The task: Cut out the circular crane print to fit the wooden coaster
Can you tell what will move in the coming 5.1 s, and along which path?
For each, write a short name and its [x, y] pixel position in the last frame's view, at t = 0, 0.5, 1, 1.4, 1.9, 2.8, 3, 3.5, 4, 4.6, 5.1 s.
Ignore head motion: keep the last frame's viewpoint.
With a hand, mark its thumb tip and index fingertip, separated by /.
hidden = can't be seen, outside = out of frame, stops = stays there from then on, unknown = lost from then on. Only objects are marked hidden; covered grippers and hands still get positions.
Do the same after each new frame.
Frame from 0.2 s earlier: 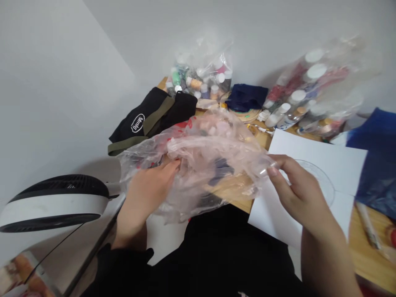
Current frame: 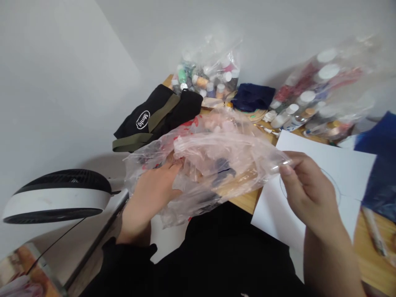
large clear plastic bag of craft supplies: [204, 163] [204, 165] [204, 160] [203, 156] [236, 128] [196, 162] [195, 151] [207, 141] outside stops
small clear lidded plastic cup: [278, 167] [288, 158] [288, 154] [293, 153] [310, 153] [222, 175] [235, 176] [261, 189] [347, 244] [339, 243] [328, 234]
left hand: [175, 184]/[179, 167] [199, 186]/[198, 179] [189, 168]/[190, 163] [188, 168]/[190, 159] [187, 123]/[214, 67] [209, 187]/[212, 157] [205, 177]/[210, 157] [200, 163]/[216, 143] [334, 225]/[320, 198] [336, 223]/[352, 232] [319, 214]/[335, 219]
right hand: [280, 166]/[279, 168] [290, 161]/[285, 165] [295, 154]/[286, 159] [299, 152]/[287, 159] [331, 143]/[307, 148] [226, 175]/[227, 182] [236, 178]/[235, 181] [261, 194]/[264, 196] [343, 258]/[350, 244] outside outside

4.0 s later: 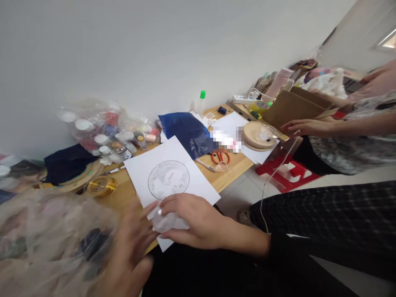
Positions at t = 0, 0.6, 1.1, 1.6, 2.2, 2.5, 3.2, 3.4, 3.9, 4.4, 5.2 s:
small clear lidded plastic cup: [162, 219] [189, 201] [185, 202] [183, 201] [177, 202] [177, 202] [177, 202] [177, 203] stops
small clear lidded plastic cup: [222, 167] [222, 168] [239, 160] [292, 154] [263, 155] [258, 157] [244, 159] [244, 161] [243, 163] [196, 188] [191, 188]
left hand: [161, 211]/[161, 192] [180, 192]/[186, 190] [175, 196]/[177, 193] [172, 195]/[174, 195] [168, 197]/[169, 197] [169, 197]/[169, 197] [169, 198]/[169, 198] [170, 198]/[170, 198] [170, 198]/[169, 199] [181, 191]/[185, 191] [179, 189]/[185, 188]
right hand: [166, 231]/[163, 217] [224, 175]/[227, 164] [243, 163]/[243, 163] [291, 163]/[290, 165] [267, 162]/[267, 164] [261, 162]/[263, 164] [249, 165]/[251, 165] [251, 165]/[251, 166] [252, 167]/[248, 167] [208, 188]/[205, 191] [199, 188]/[197, 181]

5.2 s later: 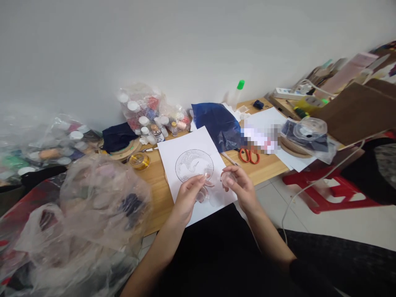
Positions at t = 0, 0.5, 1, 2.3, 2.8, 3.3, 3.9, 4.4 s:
small clear lidded plastic cup: [204, 191] [204, 186] [191, 169] [178, 172] [160, 179] [157, 181] [159, 185] [169, 199]
small clear lidded plastic cup: [218, 177] [215, 177] [203, 159] [243, 160] [259, 166] [265, 167] [266, 167] hidden
left hand: [206, 176]/[211, 177] [207, 176]/[209, 170] [199, 164]/[196, 159] [177, 161]/[182, 164] [155, 168]/[158, 172] [151, 171]/[156, 173] [152, 174]/[157, 177] [164, 184]/[168, 189]
right hand: [226, 179]/[224, 172] [221, 173]/[219, 169] [209, 163]/[207, 154] [235, 163]/[241, 161] [248, 166]/[260, 165] [249, 166]/[264, 160] [265, 174]/[272, 176] [194, 207]/[192, 186]

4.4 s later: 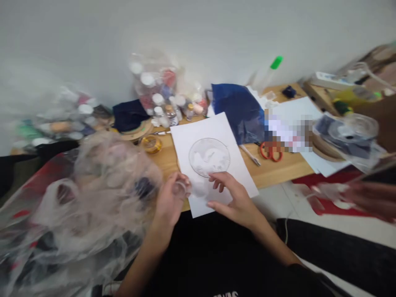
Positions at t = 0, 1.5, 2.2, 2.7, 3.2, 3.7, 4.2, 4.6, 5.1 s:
large clear plastic bag of craft supplies: [84, 210] [77, 204] [60, 211] [68, 204] [60, 208] [62, 205] [64, 203] [51, 183] [51, 183]
left hand: [179, 172]/[183, 178] [73, 196]/[78, 178] [134, 183]/[122, 155] [128, 180]/[130, 158] [124, 181]/[130, 165] [93, 188]/[102, 174] [117, 201]/[95, 167] [172, 174]/[171, 161] [155, 173]/[154, 163]
right hand: [210, 201]/[209, 179] [117, 168]/[119, 168] unknown

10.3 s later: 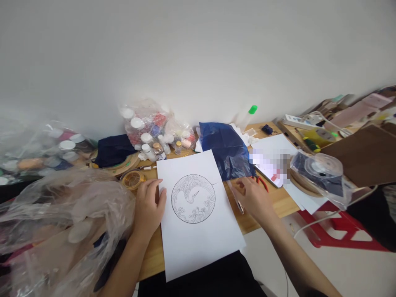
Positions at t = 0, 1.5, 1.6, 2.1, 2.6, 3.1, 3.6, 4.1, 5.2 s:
blue carbon paper sheet: [225, 149] [225, 149] [225, 149] [226, 148] [228, 149] [255, 132] [240, 150] stops
red-handled scissors: [260, 181] [260, 181] [260, 181] [260, 181] [260, 181] [260, 181] [260, 181] [259, 187] [270, 209]
left hand: [163, 189]/[163, 180] [160, 189]/[161, 181] [160, 190]/[161, 181] [160, 190]/[160, 181] [161, 190]/[160, 182] [160, 191]/[160, 182] [167, 191]/[159, 181] [167, 191]/[158, 181] [169, 195]/[152, 181]
right hand: [234, 187]/[237, 188] [231, 178]/[227, 177] [235, 176]/[232, 174] [248, 156]/[250, 151] [245, 155]/[250, 160] [277, 131]/[273, 135] [264, 155]/[267, 154] [255, 187]/[260, 194] [265, 213]/[263, 208]

